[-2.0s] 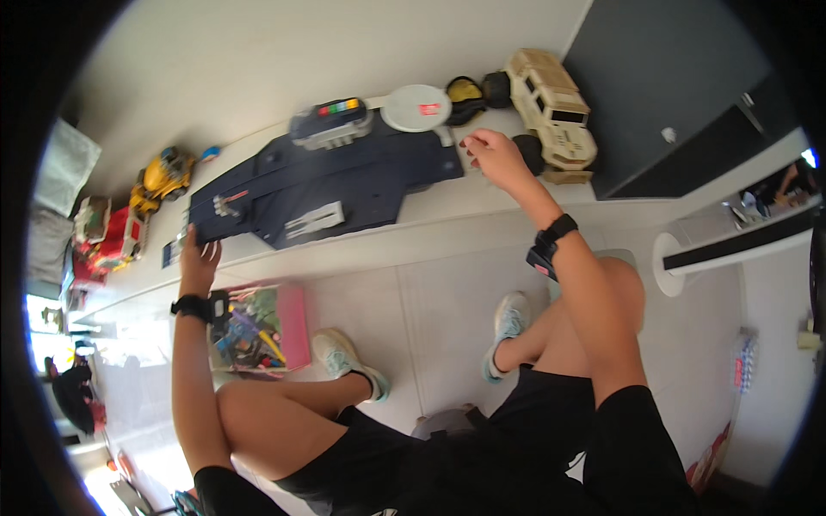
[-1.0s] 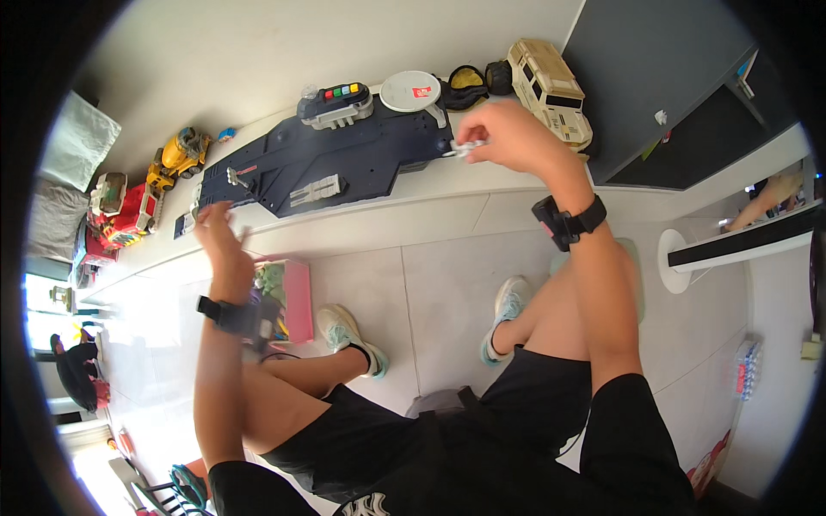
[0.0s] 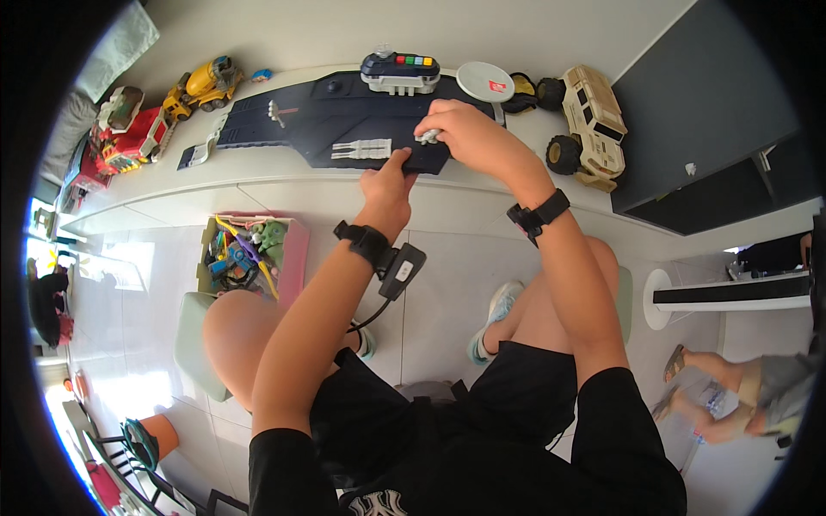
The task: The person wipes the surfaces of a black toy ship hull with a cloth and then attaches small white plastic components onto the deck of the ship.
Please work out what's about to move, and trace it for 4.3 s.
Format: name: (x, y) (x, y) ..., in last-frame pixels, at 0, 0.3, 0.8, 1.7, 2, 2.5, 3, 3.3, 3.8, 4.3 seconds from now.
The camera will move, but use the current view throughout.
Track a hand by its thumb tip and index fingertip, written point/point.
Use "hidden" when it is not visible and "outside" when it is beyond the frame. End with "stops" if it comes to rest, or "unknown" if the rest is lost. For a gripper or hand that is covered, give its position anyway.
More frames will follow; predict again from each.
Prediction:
right hand: (440, 137)/(423, 135) (440, 138)/(424, 132) (435, 135)/(424, 124) (424, 133)/(460, 132) (419, 131)/(453, 133) (430, 140)/(433, 139) (446, 137)/(438, 128) (429, 143)/(452, 142) (429, 143)/(446, 137) (435, 144)/(444, 140)

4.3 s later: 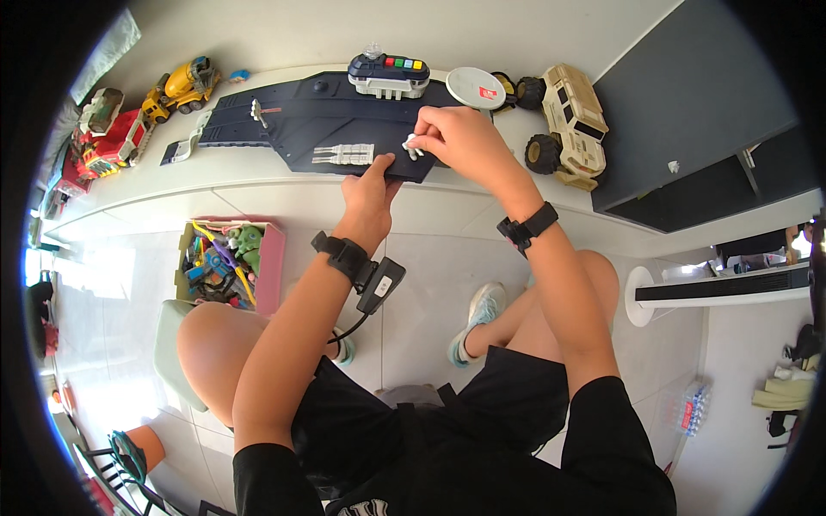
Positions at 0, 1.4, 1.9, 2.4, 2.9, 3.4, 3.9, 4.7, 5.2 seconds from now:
dark toy aircraft carrier ship: (343, 123) (343, 122) (347, 122) (350, 124) (351, 123) (352, 122) (356, 120) (365, 123) (366, 123)
left hand: (390, 154)/(383, 159) (387, 156)/(382, 157) (393, 154)/(383, 159) (398, 156)/(390, 161) (399, 156)/(392, 160) (398, 154)/(389, 158) (404, 152)/(394, 155) (413, 158)/(405, 162) (410, 158)/(401, 164)
right hand: (417, 142)/(425, 138) (413, 142)/(401, 132) (408, 142)/(426, 138) (418, 149)/(409, 142) (408, 140)/(426, 134) (410, 143)/(423, 130) (440, 137)/(412, 127) (427, 145)/(430, 140) (438, 154)/(428, 144)

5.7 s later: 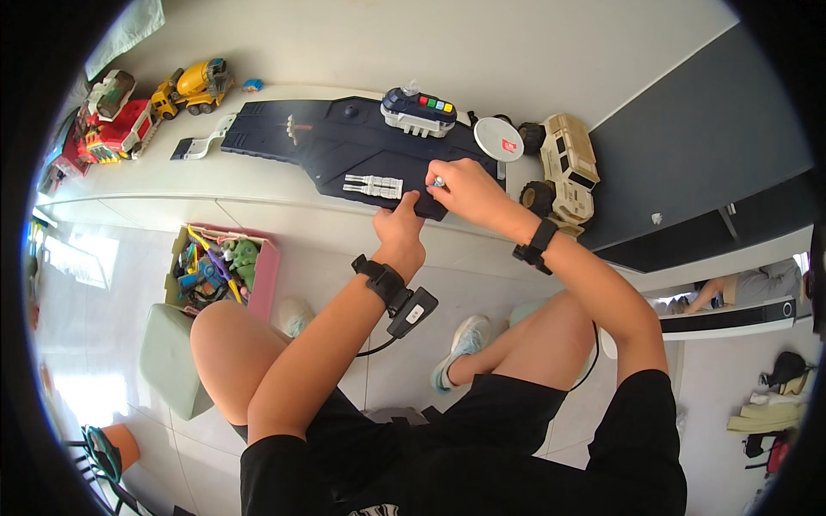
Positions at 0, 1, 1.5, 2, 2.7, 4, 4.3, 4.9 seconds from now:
dark toy aircraft carrier ship: (373, 152) (350, 152) (376, 152) (386, 142) stops
small white and blue plastic part: (439, 182) (449, 178) (449, 178) (448, 129) hidden (441, 189) (439, 185) (442, 181)
small white plastic antenna part: (514, 199) (514, 199) (563, 161) (515, 179) (455, 122) (355, 87) (354, 83) (360, 77)
left hand: (416, 190)/(410, 198) (391, 192)/(384, 191) (257, 155)/(264, 160) (269, 126)/(272, 126) (287, 117)/(286, 138) (284, 129)/(281, 125) (281, 112)/(286, 116) (282, 111)/(286, 114)
right hand: (434, 189)/(437, 182) (499, 205)/(491, 192) (553, 163)/(552, 165) (538, 173)/(535, 171) (488, 115)/(492, 112) (380, 98)/(380, 94) (385, 95)/(385, 92) (393, 94)/(396, 93)

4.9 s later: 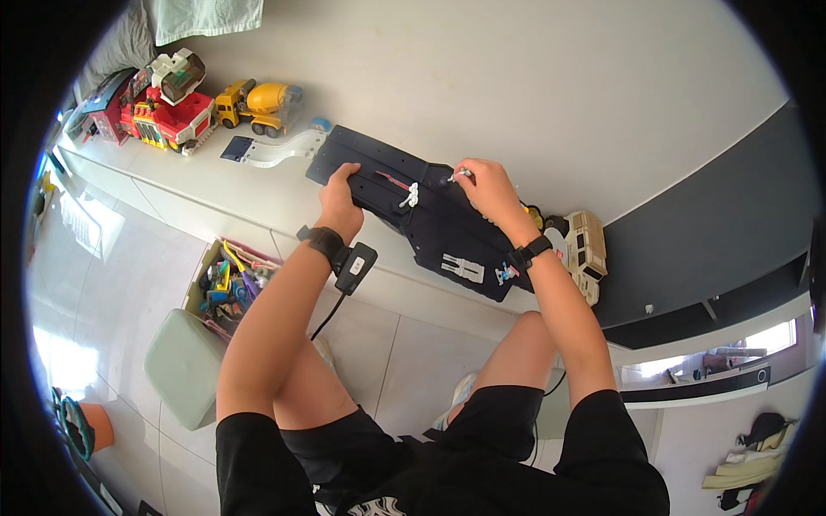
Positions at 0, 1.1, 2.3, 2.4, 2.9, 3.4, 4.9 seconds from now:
dark toy aircraft carrier ship: (439, 213) (448, 215) (455, 217) (454, 216) (458, 215) (456, 217) (454, 226)
left hand: (356, 163)/(355, 165) (363, 167)/(363, 172) (372, 168)/(368, 176) (372, 168)/(367, 176) (372, 167)/(371, 173) (371, 167)/(369, 175) (372, 196)/(367, 169)

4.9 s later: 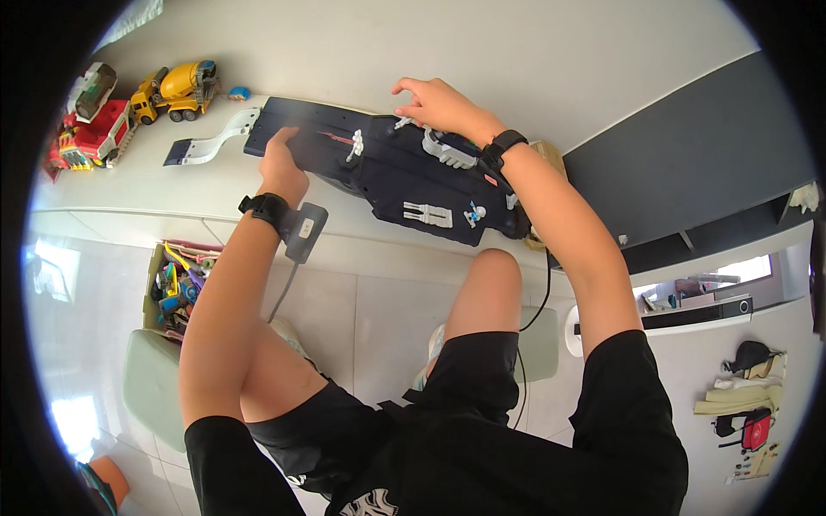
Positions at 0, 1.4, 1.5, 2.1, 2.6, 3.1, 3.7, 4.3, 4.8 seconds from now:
left hand: (303, 155)/(294, 128) (297, 130)/(299, 127) (297, 131)/(298, 127) (297, 129)/(299, 129) (297, 128)/(296, 128) (303, 144)/(295, 129) (294, 137)/(297, 139) (257, 148)/(244, 163) (329, 144)/(324, 117)
right hand: (395, 111)/(403, 111) (397, 113)/(409, 118) (399, 116)/(409, 118) (417, 119)/(406, 115) (403, 118)/(420, 110) (408, 123)/(404, 119) (385, 120)/(404, 121) (397, 124)/(397, 120) (392, 119)/(391, 118)

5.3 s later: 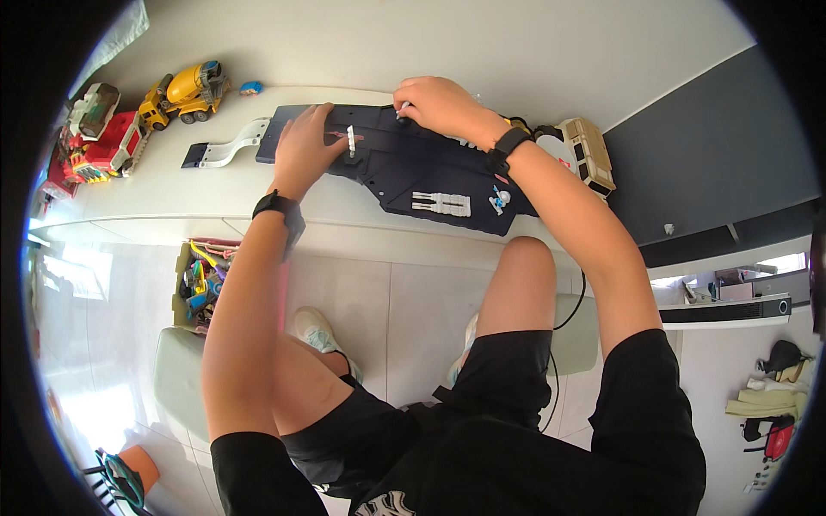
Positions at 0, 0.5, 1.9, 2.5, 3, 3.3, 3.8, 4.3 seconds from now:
small white plastic antenna part: (404, 107) (465, 116) (360, 101) (358, 99) (351, 99) (353, 100) (355, 101) hidden
left hand: (353, 135)/(325, 105) (320, 129)/(311, 105) (306, 144)/(300, 145) (304, 144)/(296, 143) (303, 138)/(291, 135) (304, 142)/(294, 138) (302, 144)/(292, 139) (313, 138)/(299, 135)
right hand: (402, 109)/(403, 108) (466, 116)/(456, 110) (364, 104)/(352, 100) (354, 102)/(356, 94) (356, 100)/(349, 92) (356, 97)/(357, 93) (358, 100)/(353, 96) (354, 106)/(367, 101)

